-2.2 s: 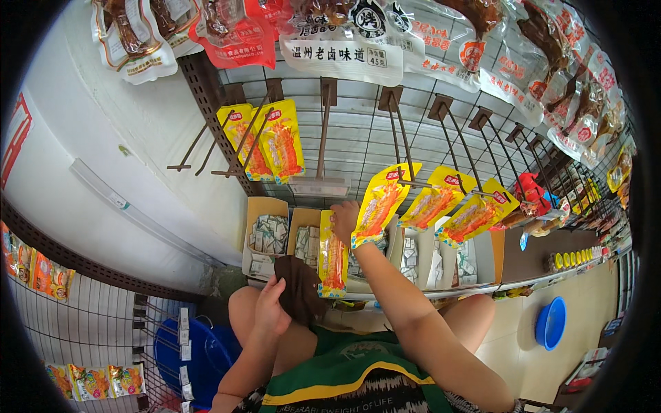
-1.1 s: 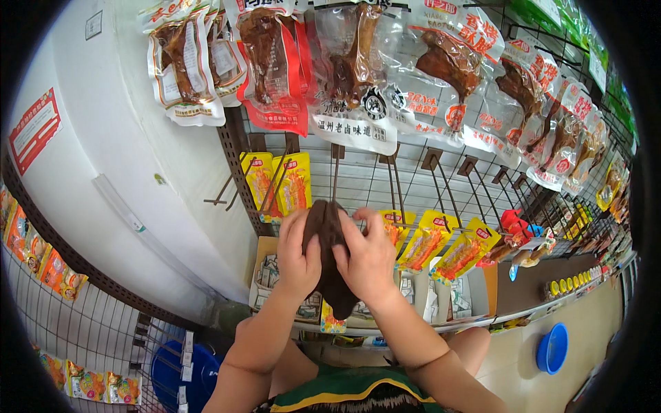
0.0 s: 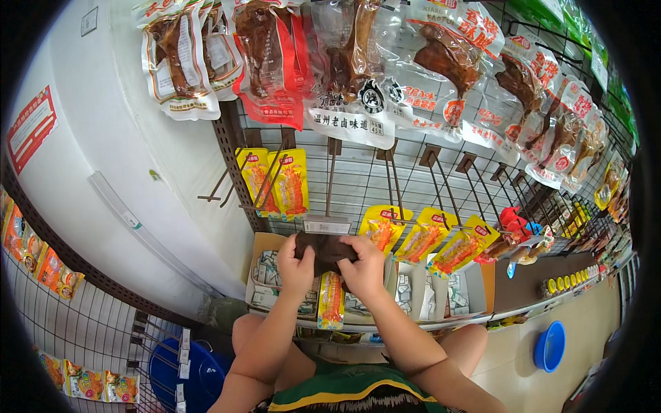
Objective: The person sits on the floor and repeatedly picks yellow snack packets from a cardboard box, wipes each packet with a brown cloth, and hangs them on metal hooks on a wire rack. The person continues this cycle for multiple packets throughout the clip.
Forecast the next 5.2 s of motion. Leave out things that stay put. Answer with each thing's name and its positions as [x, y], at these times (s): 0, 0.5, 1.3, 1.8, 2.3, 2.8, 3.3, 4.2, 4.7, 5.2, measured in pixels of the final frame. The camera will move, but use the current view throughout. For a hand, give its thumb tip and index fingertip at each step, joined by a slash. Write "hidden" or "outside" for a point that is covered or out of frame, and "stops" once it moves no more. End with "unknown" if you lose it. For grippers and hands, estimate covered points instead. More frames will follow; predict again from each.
brown cloth: [325, 251] [331, 217] [345, 184] [331, 185] [329, 191] [309, 247] [291, 300] [315, 307] [304, 316] [308, 285]
yellow snack packet: [330, 298] [330, 298] [330, 298] [330, 298] [330, 298] [330, 298] [332, 286] [325, 295] [329, 284] [329, 252]
left hand: [310, 246]/[306, 235] [320, 208]/[325, 197] [329, 165]/[344, 165] [319, 153]/[325, 149] [325, 154]/[329, 155] [300, 216]/[311, 206] [265, 280]/[279, 278] [314, 293]/[309, 287] [314, 265]/[308, 276] [311, 233]/[306, 240]
right hand: [340, 252]/[341, 238] [335, 220]/[336, 197] [328, 238]/[324, 216] [328, 231]/[326, 218] [324, 234]/[320, 221] [327, 240]/[320, 218] [342, 276]/[341, 262] [323, 286]/[321, 276] [339, 273]/[338, 266] [340, 239]/[340, 239]

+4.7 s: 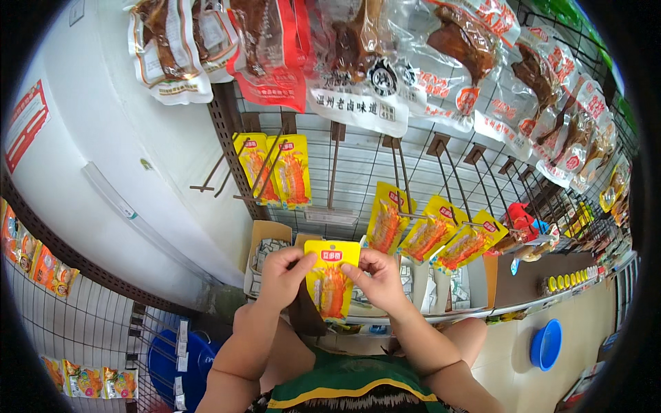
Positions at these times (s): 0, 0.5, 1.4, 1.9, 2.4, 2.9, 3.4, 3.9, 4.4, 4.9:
brown cloth: [304, 312] [308, 278] [308, 275] [309, 296] [300, 312] [272, 206] [269, 230] [280, 183] [288, 159] [286, 147]
yellow snack packet: [330, 279] [331, 246] [329, 229] [330, 222] stops
left hand: [314, 258]/[308, 269] [312, 224]/[306, 230] [310, 223]/[312, 222] [312, 291]/[314, 273] [275, 298]/[276, 285] [259, 210]/[253, 185] [255, 219]/[245, 202] [275, 181]/[274, 164] [273, 158]/[271, 144] [285, 149]/[284, 130]
right hand: [341, 267]/[340, 259] [343, 230]/[342, 230] [344, 215]/[345, 218] [328, 291]/[339, 264] [307, 287]/[301, 277] [281, 224]/[290, 199] [284, 223]/[287, 207] [288, 185]/[292, 161] [303, 166]/[310, 139] [295, 158]/[294, 123]

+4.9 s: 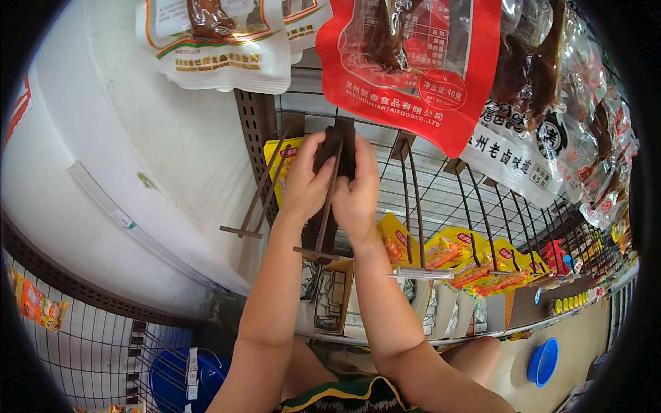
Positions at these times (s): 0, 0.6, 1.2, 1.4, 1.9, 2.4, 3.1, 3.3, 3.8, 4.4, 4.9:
brown cloth: [336, 160] [319, 238] [274, 272] [262, 236] [278, 217] [275, 242] [292, 179] [288, 166] [276, 179] [280, 244] [290, 307]
left hand: [332, 161]/[331, 137] [305, 234]/[308, 214] [252, 263]/[245, 241] [253, 235]/[248, 212] [262, 211]/[263, 195] [253, 233]/[245, 205] [277, 166]/[275, 142] [283, 146]/[281, 121] [268, 178]/[266, 147] [263, 254]/[261, 232] [290, 318]/[300, 294]
right hand: [347, 175]/[352, 132] [339, 254]/[334, 217] [301, 293]/[304, 263] [277, 252]/[276, 218] [292, 226]/[285, 202] [297, 244]/[298, 212] [311, 176]/[316, 140] [302, 160]/[298, 121] [295, 196]/[288, 149] [276, 261]/[280, 229] [316, 301]/[317, 272]

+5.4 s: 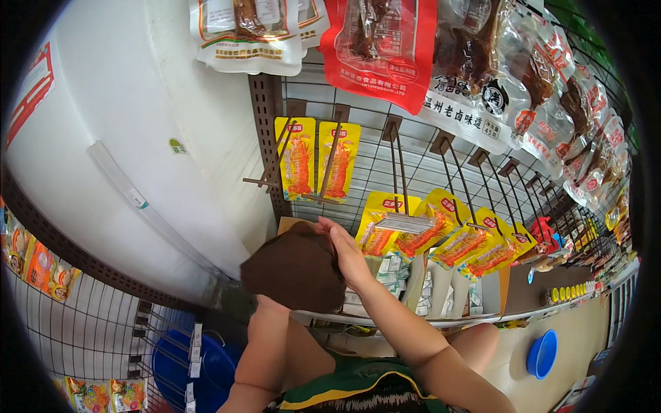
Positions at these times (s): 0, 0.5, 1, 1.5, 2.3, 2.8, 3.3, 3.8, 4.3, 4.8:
brown cloth: [295, 271] [297, 229] [295, 242] [289, 257] [333, 307] [378, 337] [351, 348] [376, 337] [372, 330] [387, 336]
left hand: [281, 258]/[298, 240] [277, 214]/[299, 198] [288, 217]/[295, 226] [259, 250]/[278, 238] [261, 322]/[253, 311] [289, 359]/[284, 359] [314, 330]/[351, 332] [313, 340]/[340, 338] [324, 345]/[321, 331] [316, 338]/[324, 330]
right hand: [333, 229]/[320, 221] [339, 183]/[357, 170] [342, 175]/[357, 169] [332, 236]/[324, 243] [405, 267]/[411, 270] [436, 293]/[446, 280] [388, 310]/[390, 282] [412, 299]/[424, 270] [423, 328]/[417, 312] [449, 295]/[444, 291]

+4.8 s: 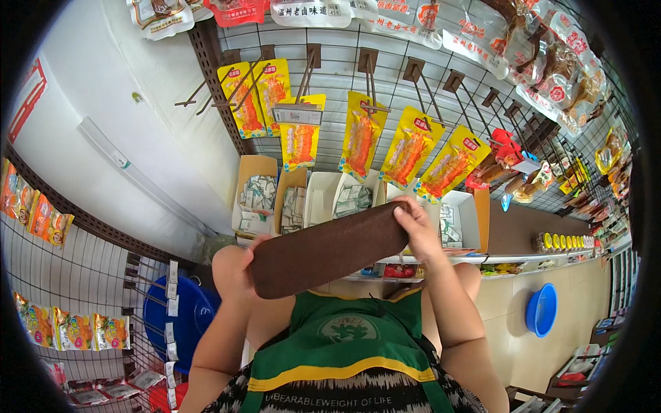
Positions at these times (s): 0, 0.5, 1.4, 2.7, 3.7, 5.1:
brown cloth: [328, 251] [300, 254] [250, 135] [250, 147] [216, 171] [290, 243]
yellow snack packet: [274, 93] [274, 93] [276, 92] [275, 114] [253, 165] [279, 201]
left hand: [254, 250]/[268, 248] [271, 242]/[302, 234] [245, 133]/[247, 130] [244, 139]/[245, 139] [187, 172]/[202, 159] [289, 251]/[278, 220]
right hand: [395, 209]/[391, 205] [312, 249]/[309, 239] [280, 114]/[302, 99] [285, 129]/[291, 122] [278, 157]/[282, 156] [308, 231]/[300, 214]

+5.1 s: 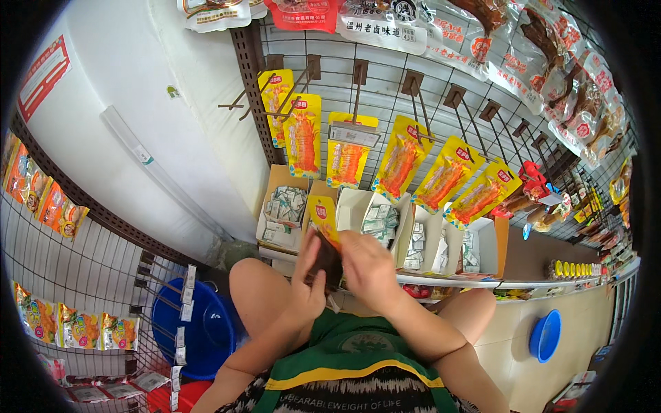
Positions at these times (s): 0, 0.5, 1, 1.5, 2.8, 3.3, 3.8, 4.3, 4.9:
brown cloth: [326, 262] [333, 243] [356, 248] [352, 251] [356, 259] [368, 209] [376, 236] [345, 225] [304, 170]
yellow snack packet: [323, 220] [330, 274] [327, 265] [317, 230] [319, 229] [310, 219] [306, 214] stops
yellow snack packet: [303, 135] [303, 135] [303, 135] [303, 135] [303, 135] [303, 135] [303, 135] [312, 136] [285, 170]
left hand: [324, 270]/[316, 238] [303, 247]/[322, 237] [286, 243]/[306, 226] [246, 228]/[269, 209] [280, 208]/[282, 207] [280, 214]/[279, 214] [270, 209]/[260, 206] [304, 126]/[293, 112] [283, 161]/[285, 144]
right hand: [348, 252]/[342, 235] [338, 254]/[335, 226] [369, 237]/[352, 230] [364, 271]/[352, 250] [342, 257]/[344, 246] [359, 212]/[369, 203] [377, 226]/[377, 218] [347, 219]/[344, 203] [301, 185]/[309, 154]

